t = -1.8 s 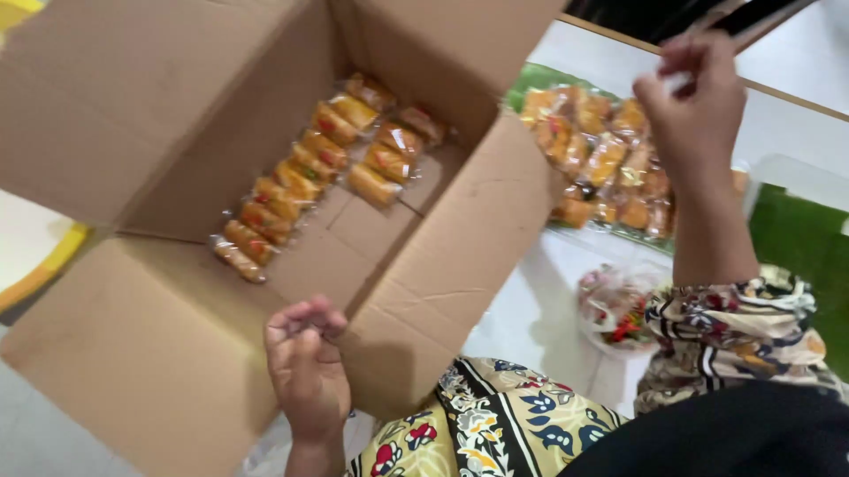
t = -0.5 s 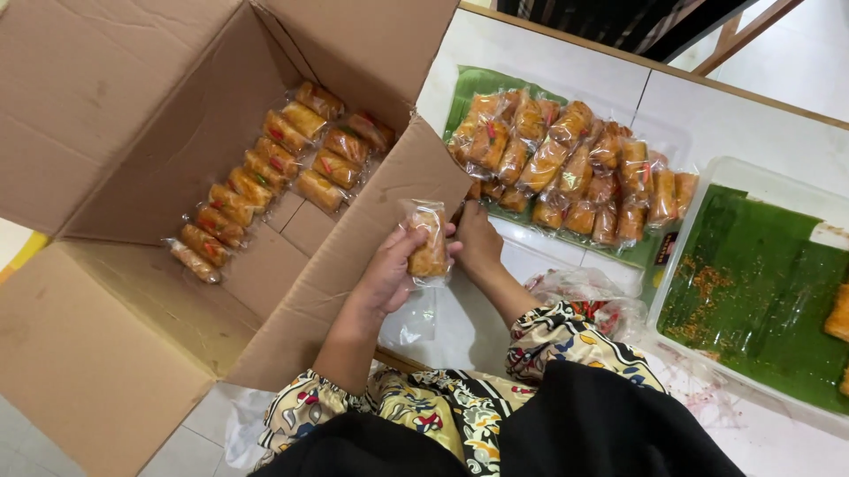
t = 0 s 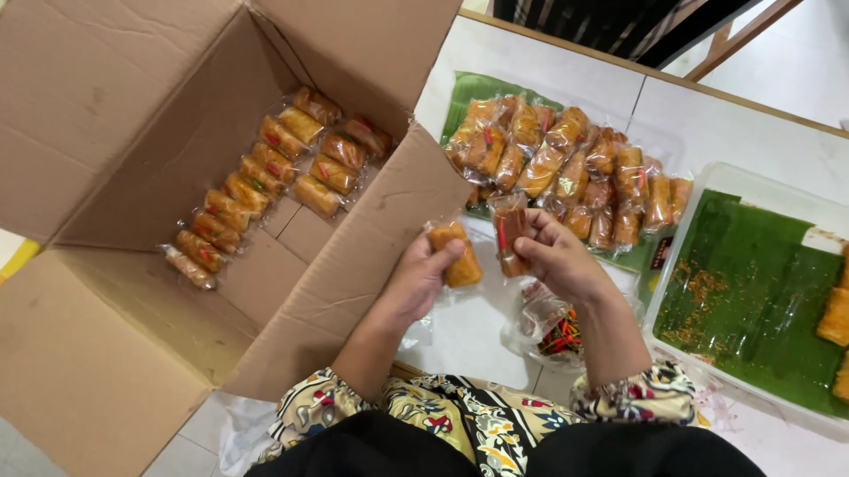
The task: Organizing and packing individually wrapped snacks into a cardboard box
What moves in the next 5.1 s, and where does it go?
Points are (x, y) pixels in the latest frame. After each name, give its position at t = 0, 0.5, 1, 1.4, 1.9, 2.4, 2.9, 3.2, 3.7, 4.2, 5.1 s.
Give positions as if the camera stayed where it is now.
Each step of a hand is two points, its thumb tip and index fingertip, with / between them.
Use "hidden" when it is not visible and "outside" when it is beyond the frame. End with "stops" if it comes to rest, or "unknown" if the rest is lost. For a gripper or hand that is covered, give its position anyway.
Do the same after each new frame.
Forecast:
wrapped golden roll with green chili: (454, 254) hidden hidden hidden hidden hidden hidden hidden hidden hidden (162, 296)
wrapped brown roll with red chili: (509, 235) (484, 247) (478, 243) (478, 242) (475, 261) (347, 309) (305, 330) (284, 322) (281, 321) (260, 321) (249, 214)
pair of wrapped golden rolls: hidden hidden hidden hidden (515, 107) (504, 112) (425, 99) (276, 196) (286, 214) (292, 212) hidden
left hand: (462, 243)/(457, 227) (496, 232)/(481, 226) (496, 231)/(483, 222) (492, 229)/(481, 217) (487, 252)/(479, 232) (351, 312)/(345, 268) (303, 331)/(283, 265) (267, 333)/(264, 266) (258, 331)/(269, 280) (216, 321)/(252, 270) (127, 324)/(121, 295)
right hand: (517, 245)/(515, 222) (527, 210)/(529, 203) (570, 102)/(595, 120) (527, 127)/(575, 112) (496, 97)/(529, 107) (483, 105)/(512, 97) (442, 122)/(411, 75) (272, 213)/(270, 193) (279, 221)/(285, 199) (299, 199)/(300, 185) (239, 216)/(241, 205)

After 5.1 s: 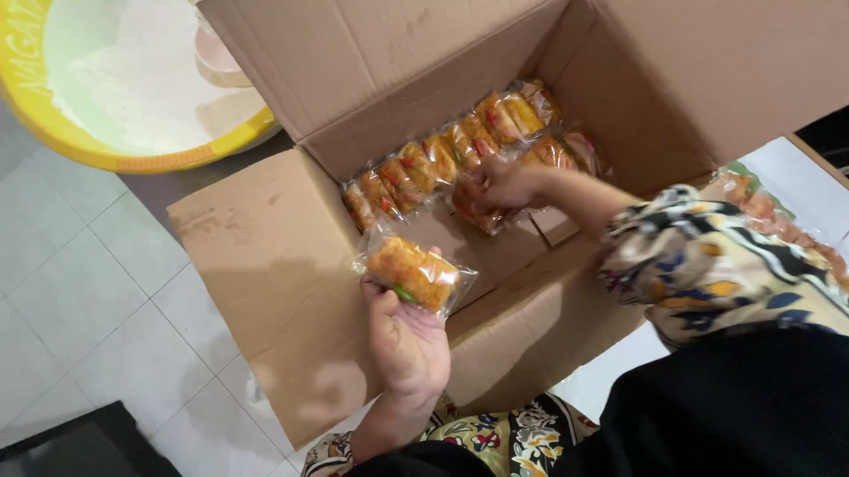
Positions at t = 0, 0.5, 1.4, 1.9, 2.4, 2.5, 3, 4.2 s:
wrapped golden roll with green chili: (411, 270) (413, 266) (456, 226) (451, 222) (459, 228) stops
wrapped yellow roll with green chili: hidden hidden hidden hidden hidden hidden (753, 277) (717, 299)
left hand: (394, 295)/(385, 258) (414, 280)/(390, 253) (444, 288)/(419, 253) (445, 289)/(429, 259) (698, 372)/(706, 350) (704, 339)/(693, 294) (693, 285)/(670, 256) (747, 336)/(715, 302)
right hand: (476, 206)/(476, 194) (408, 193)/(405, 228) (476, 277)/(473, 258) (482, 249)/(471, 256) (757, 278)/(769, 279) (767, 257)/(790, 251) (743, 269)/(744, 227) (736, 264)/(712, 229)

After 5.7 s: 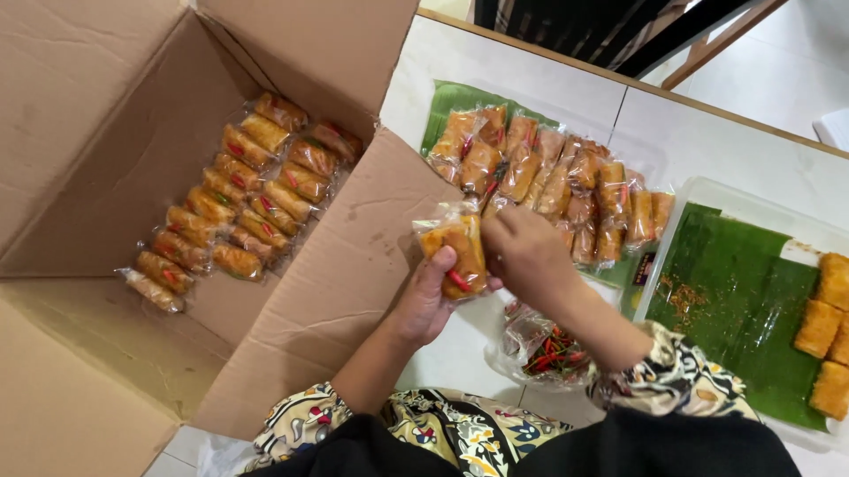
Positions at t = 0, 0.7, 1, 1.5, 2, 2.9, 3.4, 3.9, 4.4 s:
wrapped yellow roll with green chili: (472, 246) (423, 301) (335, 362) (227, 398) (226, 396) outside outside outside (169, 319)
wrapped golden roll with red chili: (448, 258) (404, 305) (352, 361) (333, 387) (345, 389) (156, 425) (179, 406) (207, 374) (144, 393)
wrapped pale orange roll: (496, 212) (447, 284) (362, 342) (246, 380) (239, 377) (149, 304) (179, 273) hidden hidden
wrapped light brown roll: hidden hidden (562, 205) (242, 207) (192, 253) hidden hidden hidden hidden
left hand: (457, 243)/(475, 233) (389, 305)/(428, 283) (296, 392)/(361, 360) (201, 438)/(265, 396) (191, 440)/(245, 398) outside outside/(19, 405) outside/(27, 376) outside
right hand: (490, 251)/(490, 240) (533, 208)/(576, 177) (575, 204)/(584, 181) (240, 209)/(228, 202) (197, 261)/(200, 248) (148, 311)/(143, 280) (181, 283)/(160, 270) outside (199, 324)/(162, 316)

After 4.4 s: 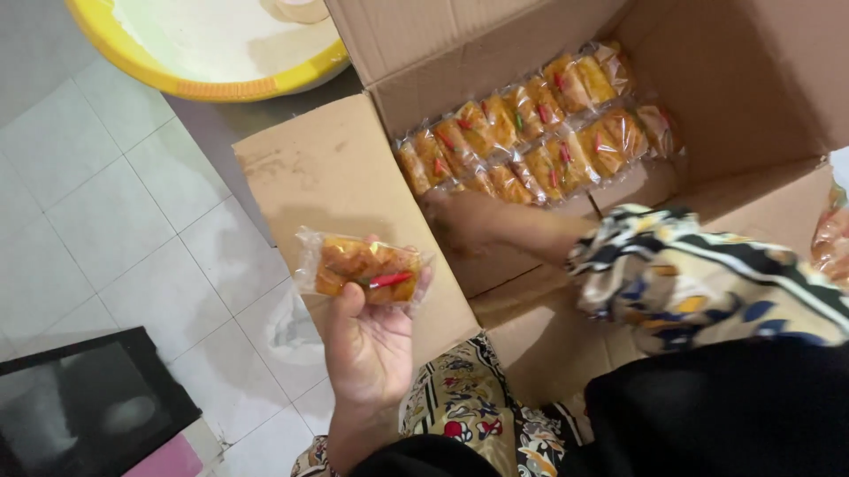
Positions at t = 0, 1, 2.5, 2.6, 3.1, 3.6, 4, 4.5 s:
wrapped golden roll with red chili: (367, 269) (388, 268) (441, 240) stops
wrapped roll with orange-red chili: hidden hidden hidden hidden hidden outside (801, 332) (786, 328)
left hand: (355, 289)/(348, 244) (379, 288)/(379, 245) (685, 411)/(699, 371) (697, 396)/(712, 354) (738, 318)/(712, 278) (820, 328)/(794, 308) (817, 339)/(806, 325) (802, 332)/(790, 310)
right hand: (473, 243)/(427, 212) (424, 196)/(426, 210) outside outside (820, 304)/outside outside outside outside

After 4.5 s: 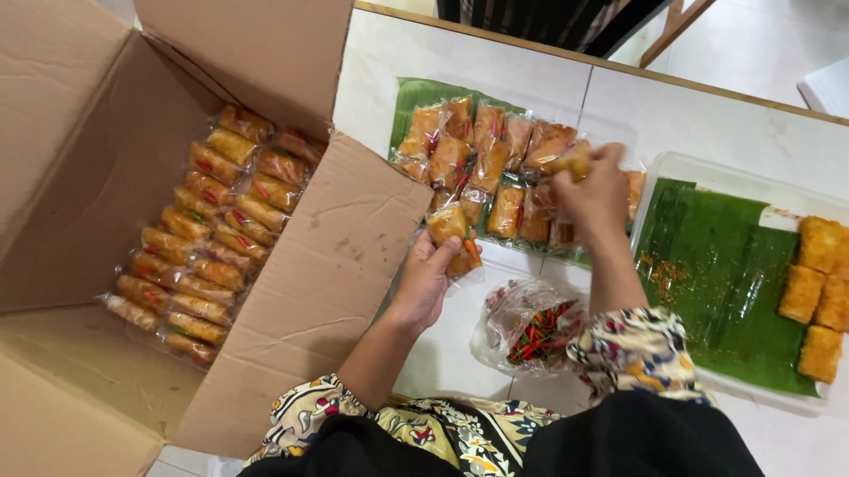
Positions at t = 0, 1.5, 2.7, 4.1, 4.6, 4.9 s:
wrapped roll with orange-red chili: (454, 240) hidden hidden (228, 387) stops
wrapped yellow roll: (570, 163) (447, 276) (298, 355) (221, 359) stops
pair of wrapped orange-brown rolls: hidden (463, 218) (343, 263) (329, 185) hidden hidden
left hand: (457, 238)/(454, 221) (452, 286)/(466, 249) (295, 385)/(314, 322) (191, 414)/(210, 354) stops
right hand: (552, 182)/(583, 166) (481, 221)/(471, 216) (361, 251)/(350, 251) (311, 192)/(310, 161) (294, 153)/(292, 141) (291, 160)/(313, 157)

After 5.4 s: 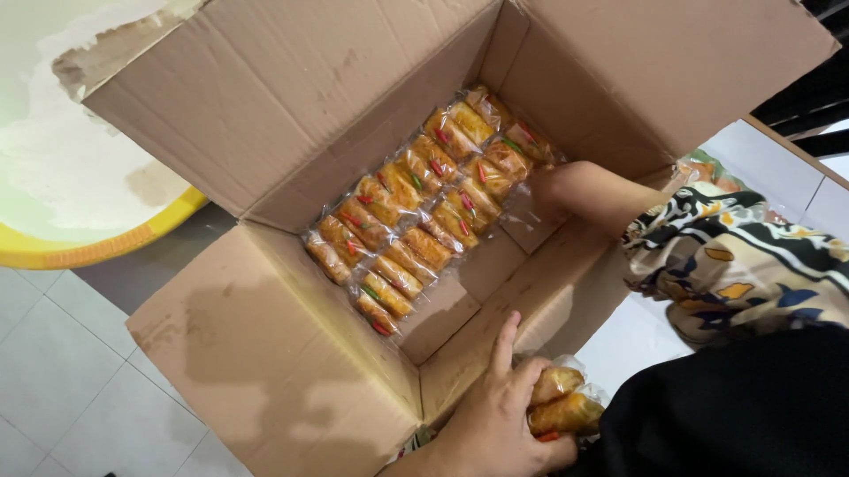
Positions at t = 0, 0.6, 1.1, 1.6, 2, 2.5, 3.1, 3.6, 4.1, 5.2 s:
wrapped roll with orange-red chili: (564, 416) (565, 281) (566, 202) hidden hidden hidden (564, 201) stops
wrapped yellow roll: (554, 384) (464, 314) (544, 176) (525, 209) (535, 221) (529, 217) (554, 217) stops
wrapped orange roll with red chili: hidden hidden hidden hidden hidden hidden (702, 225) (702, 225) (711, 230) (695, 286)
left hand: (567, 446)/(550, 372) (481, 350)/(443, 270) (536, 361)/(503, 289) (542, 365)/(525, 304) (536, 365)/(520, 307) (547, 365)/(534, 313) (625, 380)/(642, 332) (617, 342)/(616, 306) (673, 290)/(671, 269) (696, 308)/(676, 268)
right hand: (551, 211)/(548, 205) (502, 372)/(441, 289) (552, 210)/(552, 173) (527, 229)/(540, 179) (520, 213)/(533, 208) (533, 210)/(529, 202) (808, 217)/(793, 216) (701, 248)/(687, 202) (681, 250)/(695, 199) (668, 207)/(655, 193)

